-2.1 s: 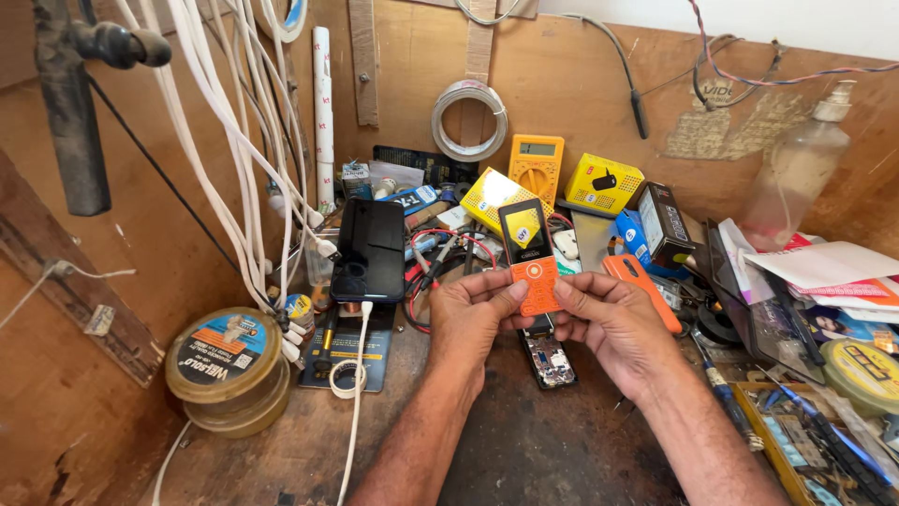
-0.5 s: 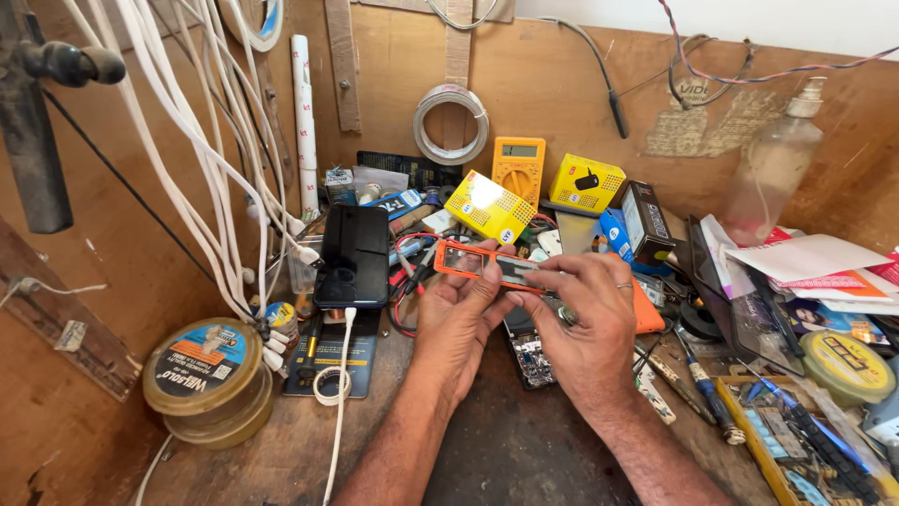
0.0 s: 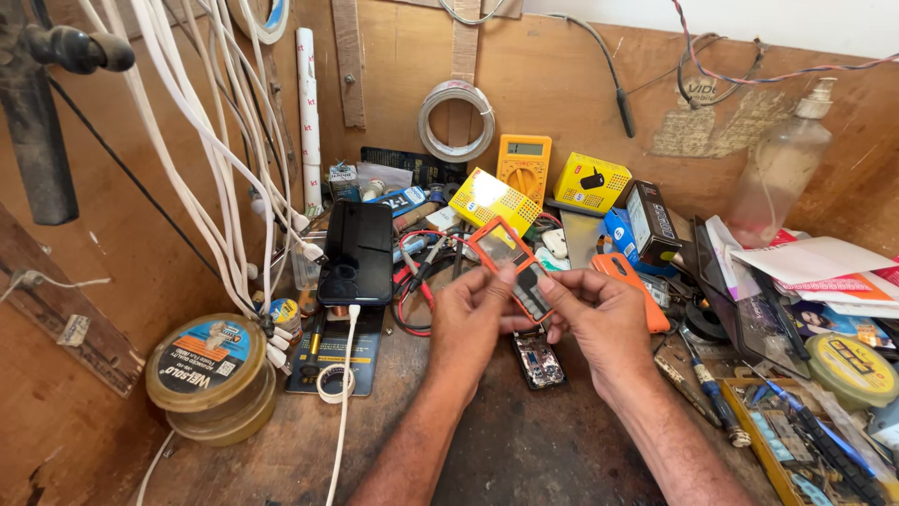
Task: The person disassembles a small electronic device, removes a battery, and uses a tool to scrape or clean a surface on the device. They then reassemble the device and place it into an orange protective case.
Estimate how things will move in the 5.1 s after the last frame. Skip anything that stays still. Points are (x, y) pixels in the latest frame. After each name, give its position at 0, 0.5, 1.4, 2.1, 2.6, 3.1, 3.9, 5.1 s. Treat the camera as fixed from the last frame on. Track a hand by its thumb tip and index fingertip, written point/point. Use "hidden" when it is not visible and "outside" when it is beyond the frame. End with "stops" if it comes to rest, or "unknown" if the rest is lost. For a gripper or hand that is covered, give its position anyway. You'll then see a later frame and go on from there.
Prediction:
orange phone front housing with keypad: (514, 268) (515, 266) (518, 262) (497, 263) (496, 265) (497, 264) (507, 252) (518, 275)
left hand: (508, 269)/(524, 274) (525, 293)/(532, 284) (521, 296)/(515, 261) (476, 254)/(508, 246) (477, 259)/(502, 251) (475, 260)/(503, 247) (511, 268)/(495, 256) (508, 284)/(511, 276)
right hand: (544, 286)/(542, 283) (546, 283)/(540, 286) (541, 291)/(538, 278) (536, 291)/(523, 282) (516, 303)/(517, 285) (520, 295)/(523, 284) (535, 288)/(544, 280) (556, 280)/(547, 283)

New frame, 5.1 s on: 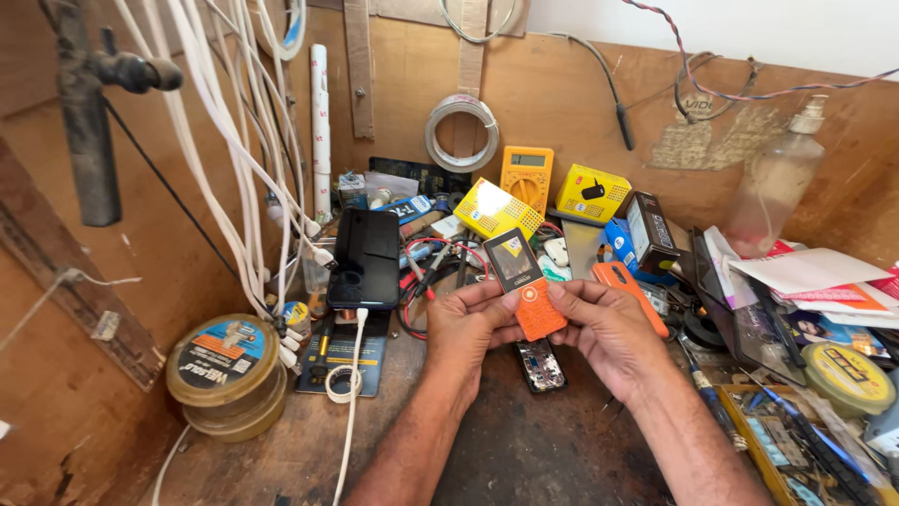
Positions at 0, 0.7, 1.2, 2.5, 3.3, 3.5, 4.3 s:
orange phone front housing with keypad: (524, 284) (535, 282) (520, 276) (538, 345) (539, 349) (539, 344) (532, 339)
left hand: (514, 292)/(517, 284) (528, 303)/(528, 299) (514, 286)/(517, 296) (486, 307)/(489, 277) (554, 338)/(510, 291) (558, 400)/(526, 304) (547, 407)/(520, 300)
right hand: (560, 289)/(551, 292) (566, 290)/(555, 292) (535, 302)/(540, 284) (568, 349)/(569, 353) (564, 351)/(568, 355) (565, 354)/(566, 357) (534, 355)/(563, 349)

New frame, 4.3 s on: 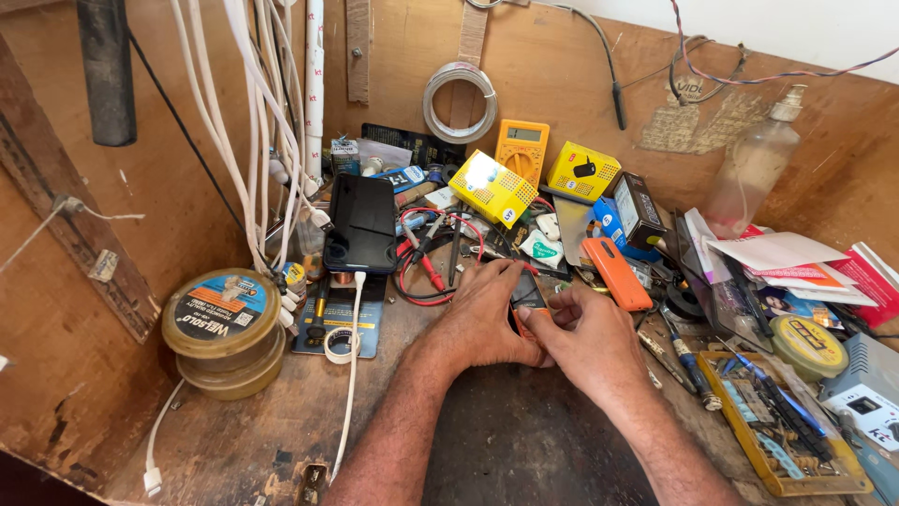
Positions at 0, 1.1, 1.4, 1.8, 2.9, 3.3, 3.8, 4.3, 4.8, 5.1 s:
orange phone front housing with keypad: (525, 302) (537, 277) (532, 261) (533, 265) (530, 268) (525, 260) (515, 264) stops
black phone body with circuit board: (527, 305) (532, 278) (528, 263) (532, 266) (530, 270) (527, 259) (520, 260) stops
left hand: (538, 365)/(514, 265) (502, 248)/(503, 234) (512, 235)/(527, 230) (496, 230)/(516, 220) (509, 240)/(510, 220) (489, 216)/(498, 213) (479, 219)/(483, 220) (480, 217)/(485, 219) (491, 221)/(493, 214) (487, 220)/(489, 222)
right hand: (527, 316)/(554, 312) (536, 285)/(543, 294) (529, 279)/(542, 269) (524, 282)/(552, 250) (531, 274)/(553, 252) (541, 282)/(550, 272) (535, 281)/(542, 270) (533, 284)/(536, 275) stops

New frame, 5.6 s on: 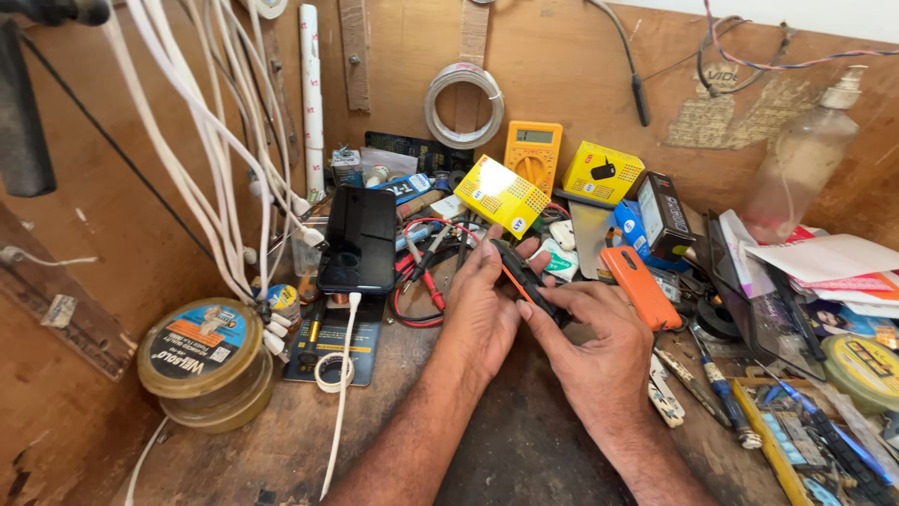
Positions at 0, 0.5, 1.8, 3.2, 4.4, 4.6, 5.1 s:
orange phone front housing with keypad: (520, 285) (505, 282) (489, 283) (536, 271) (541, 274) (542, 272) (566, 263)
black phone body with circuit board: (530, 281) (514, 275) (500, 274) (523, 278) (533, 290) (535, 282) (561, 282)
left hand: (485, 246)/(498, 229) (474, 244)/(491, 219) (454, 240)/(488, 218) (499, 245)/(496, 234) (527, 268)/(528, 245) (527, 260)/(512, 235) (566, 285)/(577, 258)
right hand: (529, 312)/(547, 291) (528, 306)/(536, 275) (510, 319)/(509, 287) (549, 301)/(554, 291) (561, 298)/(563, 296) (565, 291)/(565, 285) (585, 280)/(587, 258)

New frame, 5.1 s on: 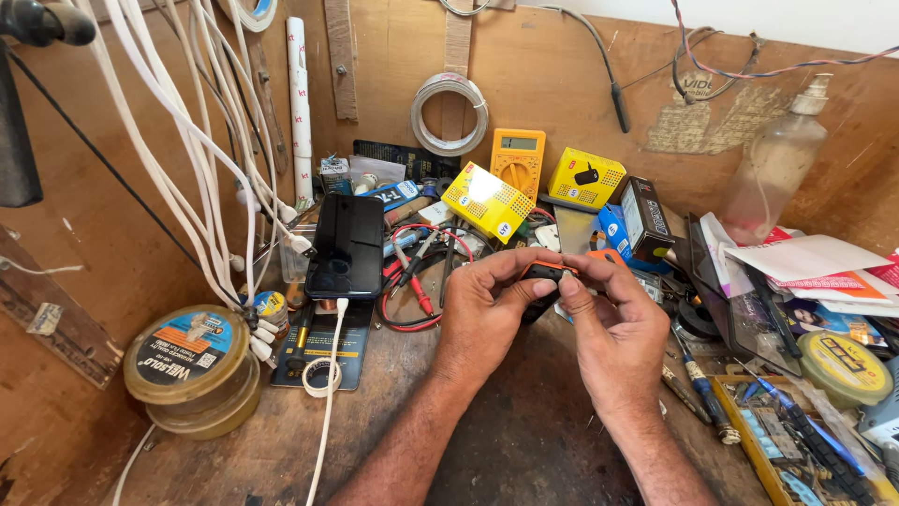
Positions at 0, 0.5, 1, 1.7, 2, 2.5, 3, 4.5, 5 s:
orange phone front housing with keypad: (548, 266) (550, 270) (558, 269) (553, 278) (555, 268) (553, 295) (541, 305) (538, 285) (537, 252)
black phone body with circuit board: (544, 284) (544, 287) (553, 284) (551, 290) (550, 285) (554, 307) (543, 313) (534, 297) (534, 270)
left hand: (548, 287)/(558, 260) (544, 287)/(550, 261) (548, 284)/(552, 258) (547, 282)/(554, 275) (547, 275)/(553, 258) (520, 301)/(535, 288) (511, 309)/(527, 291) (499, 288)/(508, 270) (516, 271)/(525, 242)
right hand: (566, 282)/(568, 260) (564, 290)/(573, 273) (565, 291)/(574, 273) (560, 291)/(570, 286) (569, 284)/(578, 274) (544, 306)/(552, 286) (532, 320)/(541, 301) (558, 303)/(565, 285) (559, 290)/(571, 262)

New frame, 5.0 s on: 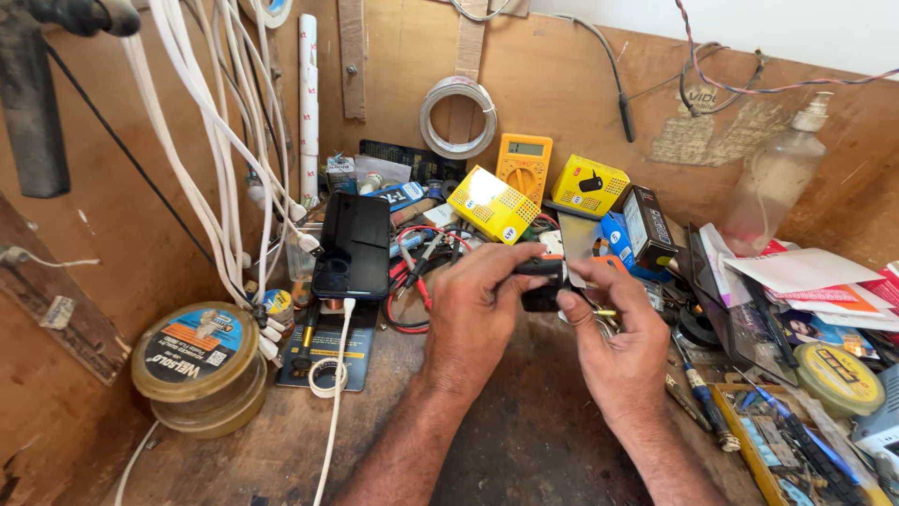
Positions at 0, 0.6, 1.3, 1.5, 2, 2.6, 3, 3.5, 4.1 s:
orange phone front housing with keypad: (546, 260) (560, 287) (537, 303) (533, 306) (525, 300) (521, 290) (531, 291) (532, 307) (516, 307)
black phone body with circuit board: (544, 278) (560, 297) (537, 313) (533, 314) (529, 308) (521, 301) (532, 305) (536, 298) (519, 300)
left hand: (525, 279)/(536, 250) (540, 294)/(551, 285) (525, 319)/(530, 295) (527, 326)/(531, 293) (509, 308)/(516, 293) (515, 304)/(510, 271) (511, 297)/(513, 280) (487, 256)/(508, 254) (515, 288)/(502, 247)
right hand: (567, 299)/(580, 271) (574, 299)/(577, 282) (556, 312)/(563, 288) (555, 314)/(557, 299) (533, 315)/(540, 294) (546, 309)/(546, 295) (555, 310)/(556, 292) (563, 301)/(559, 297) (549, 306)/(549, 300)

